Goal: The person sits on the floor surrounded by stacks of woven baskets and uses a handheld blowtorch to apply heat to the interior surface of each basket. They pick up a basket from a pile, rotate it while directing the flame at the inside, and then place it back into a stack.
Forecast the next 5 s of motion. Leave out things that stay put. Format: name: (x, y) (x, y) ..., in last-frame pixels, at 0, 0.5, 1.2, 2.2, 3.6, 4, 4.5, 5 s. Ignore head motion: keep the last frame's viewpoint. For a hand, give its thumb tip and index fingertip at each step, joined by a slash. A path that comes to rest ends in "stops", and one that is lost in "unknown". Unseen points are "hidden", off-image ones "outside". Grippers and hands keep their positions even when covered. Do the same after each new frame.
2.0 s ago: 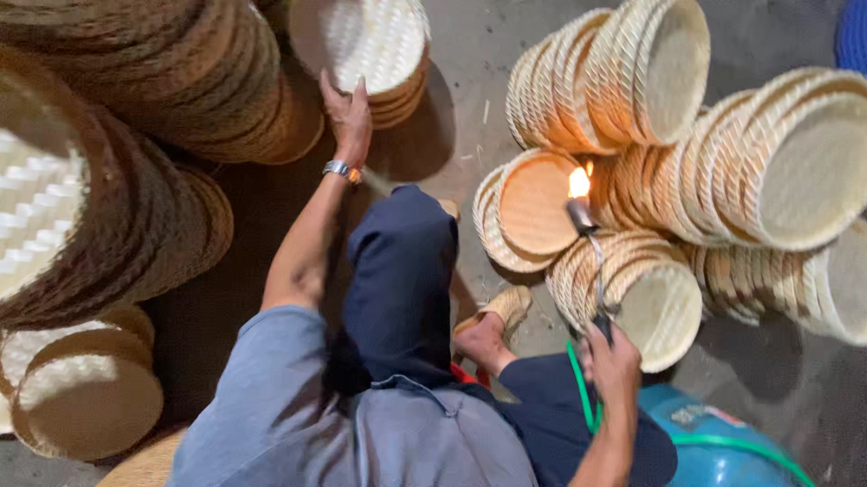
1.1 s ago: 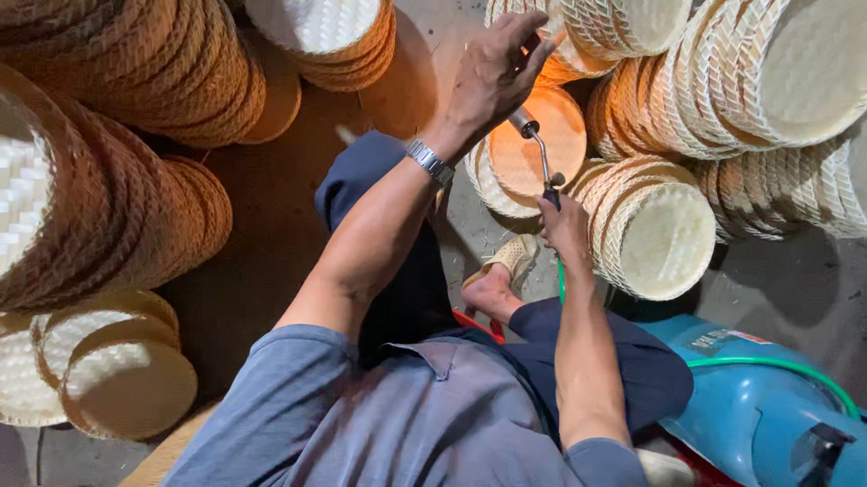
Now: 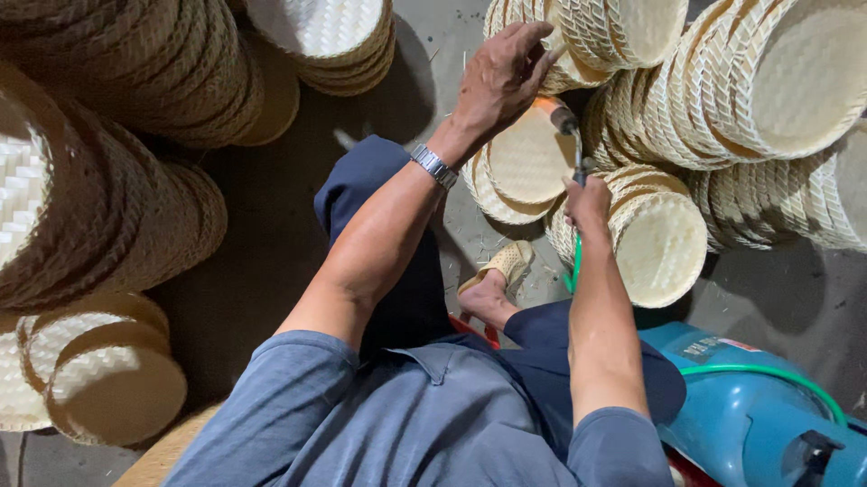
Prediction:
gas blowtorch: (578, 153) (585, 214) (573, 229) (545, 230) (569, 200) (622, 198) (613, 193) (662, 212)
round woven bamboo basket: (531, 154) (531, 154) (531, 154) (531, 154) (500, 160) (508, 156) (522, 94) (551, 71)
left hand: (555, 55)/(549, 29) (558, 55)/(538, 49) (539, 66)/(520, 68) (520, 80)/(505, 67) (472, 212)/(475, 203) (489, 206)/(492, 201) (505, 64)/(515, 56) (471, 30)/(488, 32)
right hand: (564, 179)/(567, 197) (576, 237)/(579, 252) (568, 257)/(573, 273) (552, 261)/(557, 274) (569, 235)/(568, 245) (612, 252)/(603, 255) (604, 261)/(596, 265) (632, 277)/(620, 281)

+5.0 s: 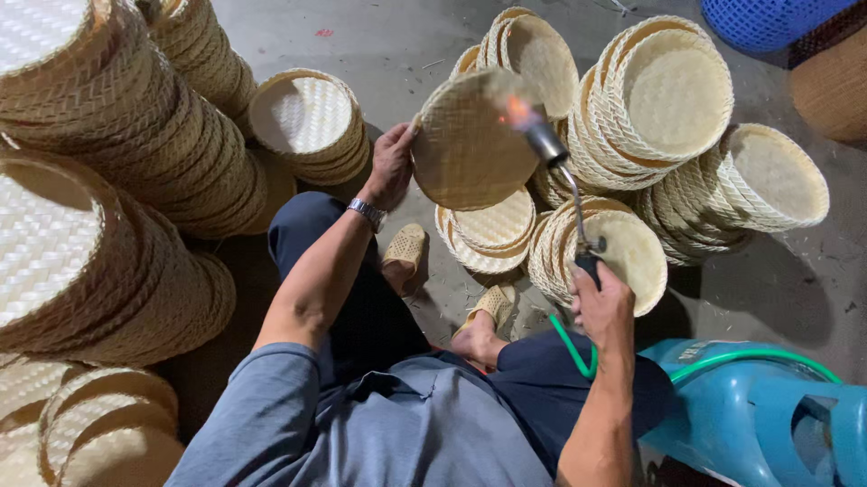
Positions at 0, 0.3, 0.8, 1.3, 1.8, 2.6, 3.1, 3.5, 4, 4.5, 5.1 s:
gas blowtorch: (578, 214) (556, 244) (560, 223) (598, 188) (560, 204) (627, 189) (623, 195) (547, 221) (527, 218) (591, 200) (608, 202)
round woven bamboo basket: (474, 141) (467, 112) (478, 109) (466, 113) (470, 112) (535, 173) (516, 235) (484, 186) (461, 162) (445, 141) (454, 122)
left hand: (413, 127)/(426, 127) (395, 124)/(406, 121) (403, 120)/(419, 119) (385, 119)/(400, 119) (396, 133)/(407, 131) (458, 202)/(468, 196) (478, 170)/(483, 183) (445, 160)/(457, 161) (430, 153)/(440, 149) (393, 111)/(404, 119) (374, 98)/(391, 102)
right hand: (573, 269)/(570, 278) (563, 303)/(556, 309) (558, 281)/(554, 286) (593, 250)/(588, 252) (564, 268)/(561, 272) (566, 240)/(575, 244) (598, 260)/(600, 253) (555, 279)/(561, 279) (543, 275)/(552, 268) (600, 257)/(604, 279) (618, 265)/(620, 292)

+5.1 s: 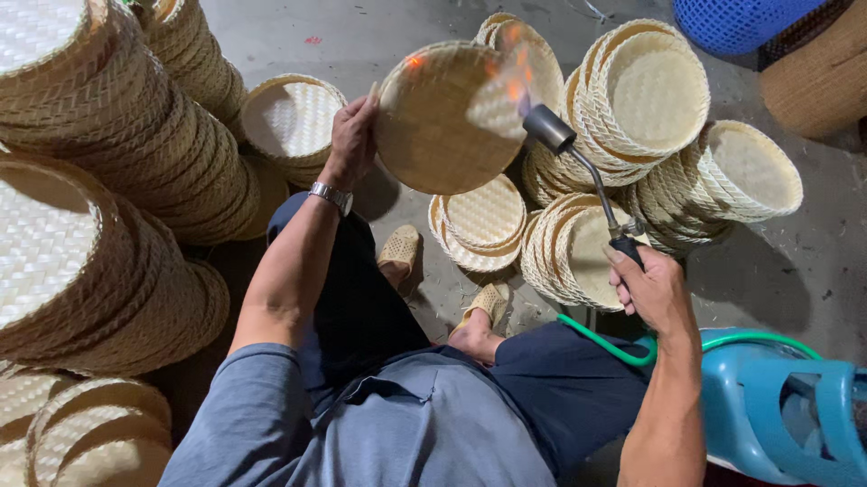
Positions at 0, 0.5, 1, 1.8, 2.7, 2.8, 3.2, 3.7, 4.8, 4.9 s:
gas blowtorch: (600, 192) (586, 184) (548, 208) (601, 204) (597, 207) (620, 188) (562, 203) (581, 184) (602, 195) (592, 194)
round woven bamboo basket: (450, 119) (471, 118) (454, 82) (446, 75) (455, 115) (461, 105) (491, 126) (430, 88) (281, 123) (283, 123)
left hand: (371, 97)/(388, 102) (396, 110)/(409, 114) (390, 109)/(404, 105) (359, 81)/(374, 78) (424, 109)/(431, 103) (435, 134)/(441, 126) (450, 202)/(453, 201) (422, 166)/(427, 164) (326, 171)/(329, 174) (327, 176)/(332, 176)
right hand: (612, 252)/(614, 279) (593, 244)/(591, 258) (564, 262)/(574, 269) (606, 260)/(604, 277) (607, 254)/(610, 272) (623, 247)/(621, 266) (578, 252)/(589, 276) (590, 244)/(591, 263) (609, 269)/(611, 280) (600, 268)/(602, 278)

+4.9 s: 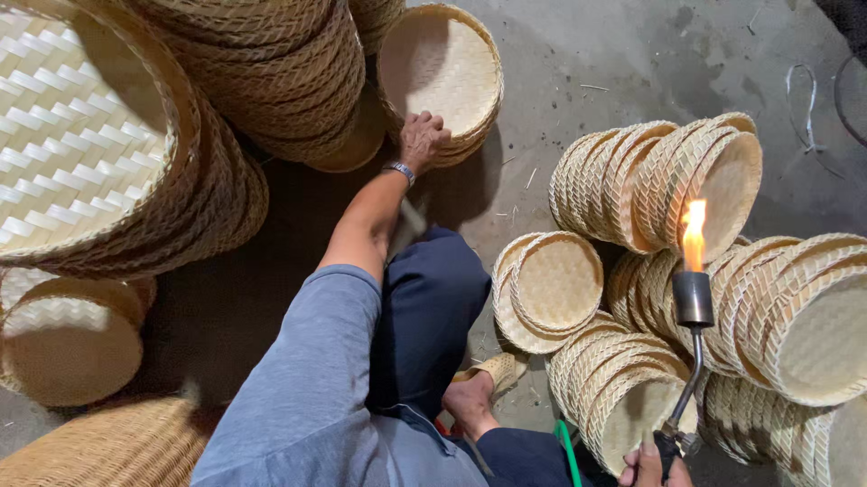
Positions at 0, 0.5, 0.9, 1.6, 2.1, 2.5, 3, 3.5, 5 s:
gas blowtorch: (698, 365) (683, 369) (725, 406) (767, 397) (760, 379) (708, 390) (677, 407) (716, 404) (747, 401)
round woven bamboo basket: (439, 72) (439, 79) (460, 74) stops
round woven bamboo basket: (558, 283) (558, 283) (558, 283) (561, 282) (559, 276) (621, 250) (653, 214) (654, 213) (629, 271)
left hand: (439, 138)/(444, 140) (433, 144)/(442, 139) (511, 185)/(518, 163) (528, 259)/(518, 240) (521, 256)/(512, 250) (557, 209)/(552, 206) (554, 185)/(551, 178) (554, 186)/(553, 176) (556, 216)/(561, 201)
right hand: (649, 441)/(642, 446) (639, 440)/(631, 441) (659, 458)/(647, 460) (696, 441)/(675, 444) (690, 427)/(673, 427) (664, 448)/(653, 444) (637, 466)/(631, 470) (676, 465)/(668, 464) (709, 447)/(698, 457)

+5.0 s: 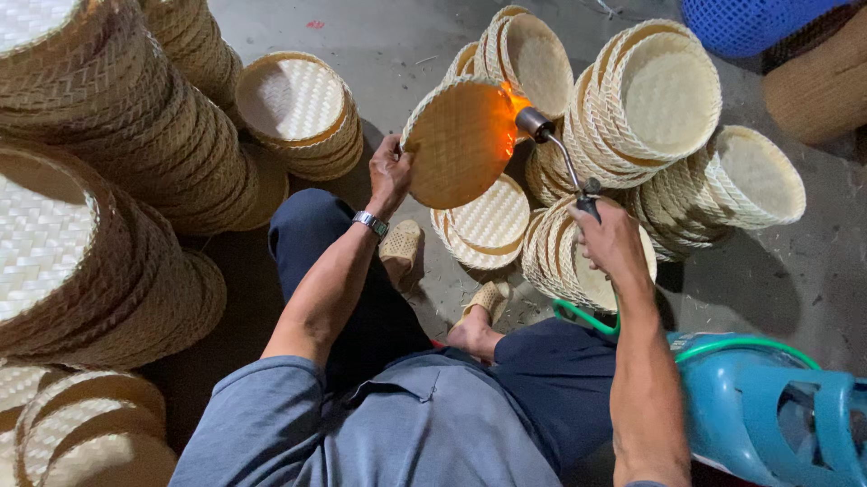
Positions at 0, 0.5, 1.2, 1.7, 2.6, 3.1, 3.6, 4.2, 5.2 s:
gas blowtorch: (569, 165) (525, 161) (625, 167) (668, 162) (559, 201) (520, 225) (521, 220) (553, 197) (581, 187)
round woven bamboo basket: (458, 142) (460, 143) (500, 155) (533, 214) (494, 180) (440, 103) (431, 96) (442, 95) (461, 117)
left hand: (410, 150)/(407, 139) (417, 148)/(413, 144) (456, 206)/(456, 200) (447, 176)/(431, 156) (451, 180)/(451, 170) (408, 147)/(402, 135) (399, 143)/(393, 133) (402, 143)/(397, 132) (408, 109)/(408, 102)
right hand: (572, 211)/(578, 226) (533, 218)/(538, 224) (569, 218)/(572, 223) (609, 235)/(621, 235) (557, 255)/(561, 257) (537, 275)/(549, 274) (541, 268)/(551, 265) (565, 250)/(578, 256) (586, 240)/(590, 252)

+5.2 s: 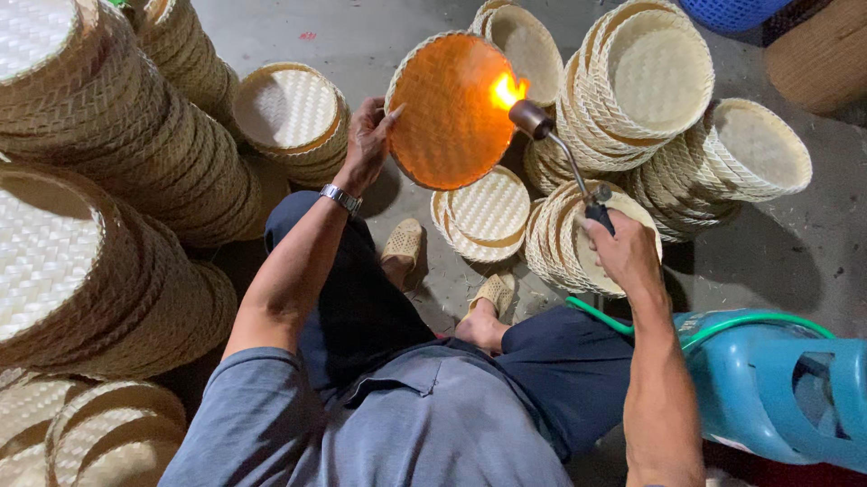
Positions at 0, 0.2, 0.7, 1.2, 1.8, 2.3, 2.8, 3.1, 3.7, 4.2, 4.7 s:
gas blowtorch: (573, 166) (561, 148) (547, 157) (605, 189) (532, 191) (537, 179) (519, 194) (514, 199) (522, 221) (522, 210) (521, 214)
round woven bamboo basket: (451, 111) (459, 128) (459, 135) (420, 156) (427, 161) (458, 151) (434, 136) (420, 155) (417, 149) (406, 125) (392, 135)
left hand: (398, 108)/(398, 102) (408, 118)/(408, 111) (412, 126)/(404, 89) (427, 178)/(426, 144) (425, 144)/(412, 142) (412, 132)/(421, 133) (402, 128)/(410, 119) (403, 134)/(408, 128) (376, 122)/(413, 121) (400, 115)/(394, 93) (365, 88)/(373, 85)
right hand: (583, 219)/(589, 230) (571, 202)/(580, 218) (556, 208)/(570, 212) (609, 244)/(610, 258) (549, 249)/(553, 263) (551, 240)/(556, 257) (543, 254)/(551, 267) (541, 255)/(547, 256) (554, 273)/(564, 287) (549, 264)/(551, 281) (549, 263)/(551, 281)

